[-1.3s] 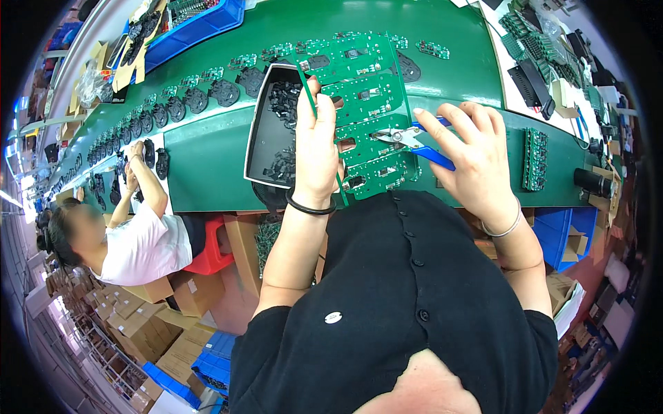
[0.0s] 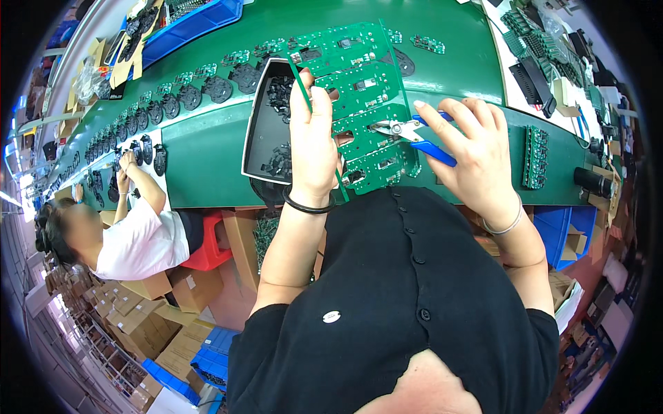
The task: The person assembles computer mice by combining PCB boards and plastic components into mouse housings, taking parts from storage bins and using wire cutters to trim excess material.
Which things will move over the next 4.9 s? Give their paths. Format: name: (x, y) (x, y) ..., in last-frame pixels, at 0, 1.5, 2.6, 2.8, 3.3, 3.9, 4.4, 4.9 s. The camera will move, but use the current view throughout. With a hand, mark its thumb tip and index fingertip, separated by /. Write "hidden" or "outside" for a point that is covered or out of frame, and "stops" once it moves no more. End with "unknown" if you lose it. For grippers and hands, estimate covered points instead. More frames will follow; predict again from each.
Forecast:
green circuit board panel: (354, 106) (354, 115) (349, 99) (350, 98) (345, 98) (341, 99) (345, 123) (341, 122)
blue-handled wire cutters: (413, 132) (448, 104) (419, 154) (418, 152) (417, 150) (410, 149) (424, 110) (471, 137)
left hand: (315, 88)/(311, 68) (298, 92)/(329, 74) (304, 76)/(308, 58) (305, 75)/(309, 54) (299, 74)/(303, 55) (291, 78)/(295, 59) (309, 94)/(350, 80) (317, 97)/(343, 77)
right hand: (441, 153)/(424, 108) (447, 127)/(453, 87) (439, 172)/(426, 129) (440, 168)/(426, 125) (438, 168)/(424, 124) (432, 168)/(422, 128) (430, 129)/(433, 96) (465, 153)/(479, 135)

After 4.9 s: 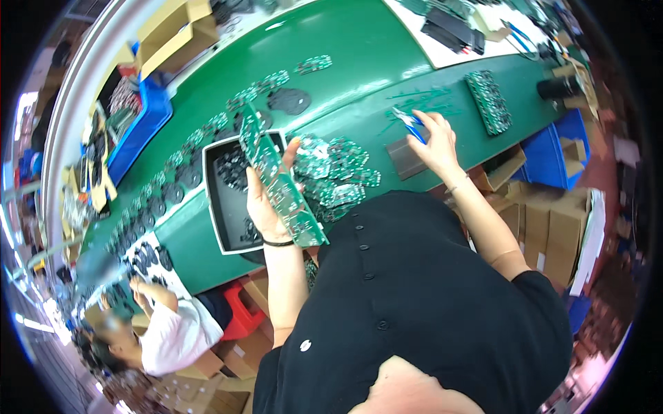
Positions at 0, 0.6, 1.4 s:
green circuit board panel: (278, 178) (329, 161) (332, 145)
blue-handled wire cutters: (410, 123) (467, 135) (467, 135)
left hand: (248, 168)/(263, 138) (294, 138)/(329, 130) (296, 126)/(313, 119)
right hand: (414, 140)/(420, 115) (401, 127)/(400, 117) (525, 163)/(526, 161)

